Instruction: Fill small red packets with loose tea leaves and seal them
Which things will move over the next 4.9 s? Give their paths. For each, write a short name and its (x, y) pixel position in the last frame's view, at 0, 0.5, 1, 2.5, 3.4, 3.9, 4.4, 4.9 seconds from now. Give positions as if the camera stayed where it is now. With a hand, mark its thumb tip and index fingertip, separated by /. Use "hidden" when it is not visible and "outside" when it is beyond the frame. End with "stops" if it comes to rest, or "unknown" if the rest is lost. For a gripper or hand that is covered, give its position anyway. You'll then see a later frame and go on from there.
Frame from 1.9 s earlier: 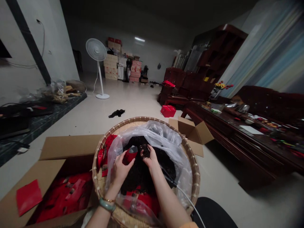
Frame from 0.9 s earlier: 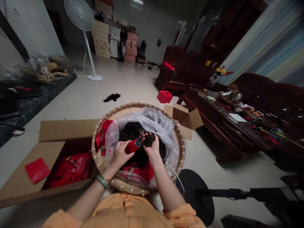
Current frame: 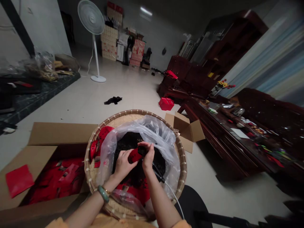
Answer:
small red tea packet: (136, 155) (137, 156) (133, 153) (137, 148) (134, 152) (135, 154) (135, 156) (133, 157)
left hand: (136, 160)/(135, 150) (137, 159)/(136, 150) (136, 155)/(132, 146) (140, 153)/(137, 142) (135, 155)/(133, 149) (134, 156)/(135, 147) (132, 156)/(135, 152) (130, 158)/(130, 157)
right hand: (153, 144)/(141, 145) (148, 140)/(140, 142) (157, 139)/(150, 141) (144, 147)/(140, 145) (143, 150)/(137, 147) (142, 151)/(139, 150) (137, 160)/(138, 152) (134, 160)/(134, 155)

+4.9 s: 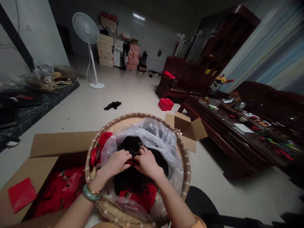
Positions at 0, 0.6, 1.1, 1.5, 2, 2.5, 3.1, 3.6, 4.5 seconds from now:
small red tea packet: (133, 162) (135, 162) (138, 163) (137, 163) (138, 167) (135, 171) (137, 167) (137, 163) (134, 165)
left hand: (130, 163)/(130, 162) (131, 161)/(131, 155) (135, 156)/(132, 152) (137, 154)/(134, 154) (138, 157)/(139, 157) (139, 158)/(139, 159) (141, 171)/(142, 164) (140, 169)/(140, 161) (134, 168)/(140, 163)
right hand: (134, 165)/(134, 160) (137, 160)/(136, 150) (142, 155)/(143, 154) (144, 154)/(145, 156) (142, 158)/(143, 153) (140, 160)/(140, 160) (142, 157)/(143, 158) (144, 159)/(140, 158) (135, 167)/(135, 165)

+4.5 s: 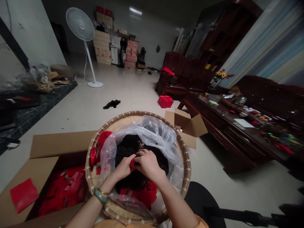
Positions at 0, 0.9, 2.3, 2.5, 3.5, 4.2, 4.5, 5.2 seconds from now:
small red tea packet: (133, 163) (131, 161) (135, 170) (135, 170) (134, 169) (134, 172) (134, 174) (133, 175)
black corded handheld heat sealer: hidden (152, 169) hidden hidden (146, 158) (143, 156) stops
left hand: (134, 167)/(139, 161) (135, 164)/(137, 158) (138, 158)/(139, 159) (141, 163)/(142, 160) (141, 167)/(142, 162) (137, 155)/(141, 155) stops
right hand: (134, 166)/(134, 163) (143, 150)/(142, 147) (139, 157)/(139, 158) (138, 157)/(139, 157) (145, 165)/(144, 154) (140, 161)/(138, 154) stops

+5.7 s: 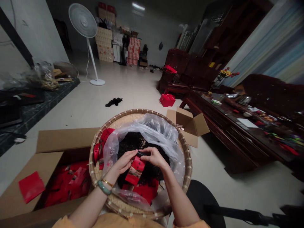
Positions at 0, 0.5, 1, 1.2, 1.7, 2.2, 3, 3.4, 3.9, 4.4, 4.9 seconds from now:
black corded handheld heat sealer: (144, 154) (144, 154) (143, 154) (147, 150) (152, 158) hidden hidden hidden hidden hidden hidden
left hand: (140, 151)/(141, 153) (139, 152)/(142, 153) (141, 158)/(143, 155) (141, 160)/(145, 158) (140, 151)/(139, 153) (140, 152)/(139, 156) (140, 153)/(141, 156) (140, 154)/(143, 157) (143, 158)/(142, 158) (141, 155)/(141, 158) (140, 153)/(140, 155)
right hand: (141, 158)/(139, 151) (141, 159)/(139, 151) (141, 158)/(140, 152) (147, 153)/(144, 151) (150, 158)/(152, 152) (140, 154)/(142, 158) (143, 154)/(144, 157) stops

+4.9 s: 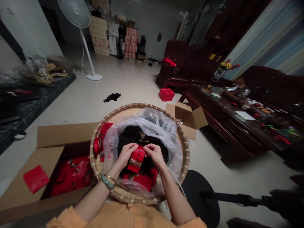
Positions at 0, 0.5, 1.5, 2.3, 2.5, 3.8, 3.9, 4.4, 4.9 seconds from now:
small red tea packet: (136, 160) (136, 152) (137, 158) (141, 159) (142, 158) (90, 143) (74, 156) hidden hidden
small red tea packet: hidden hidden hidden hidden hidden (140, 176) (136, 170) (140, 148) (139, 151)
black corded handheld heat sealer: hidden (151, 150) (148, 146) (147, 142) (147, 142) hidden hidden hidden (151, 147)
left hand: (139, 145)/(139, 147) (139, 150)/(139, 147) (139, 148)/(141, 151) (139, 147)/(143, 151) (141, 148)/(143, 149) (127, 175)/(129, 173) (128, 169)/(128, 168) (135, 153)/(133, 151) (135, 153)/(136, 151)
right hand: (143, 148)/(144, 149) (150, 153)/(151, 145) (146, 148)/(146, 144) (148, 146)/(147, 141) (149, 146)/(149, 141) (136, 141)/(132, 133) (142, 140)/(138, 138) (149, 145)/(147, 137) (148, 145)/(146, 142)

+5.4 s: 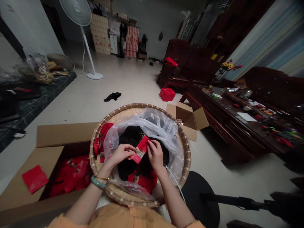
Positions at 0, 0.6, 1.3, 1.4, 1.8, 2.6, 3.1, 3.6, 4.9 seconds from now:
small red tea packet: (140, 149) (140, 150) (139, 151) (139, 152) (138, 148) (138, 152) (136, 149) (128, 142) (126, 143)
left hand: (135, 153)/(136, 151) (135, 153)/(136, 152) (133, 151)/(135, 150) (133, 151)/(135, 150) (130, 141)/(135, 141) (130, 141)/(136, 143) (134, 153)/(138, 141) (129, 146)/(125, 137) (129, 147)/(124, 138)
right hand: (150, 147)/(148, 140) (150, 148)/(149, 139) (146, 150)/(147, 152) (146, 150)/(147, 152) (143, 153)/(141, 147) (146, 151)/(137, 151) (141, 143)/(133, 148) (135, 149)/(137, 135) (143, 140)/(140, 139)

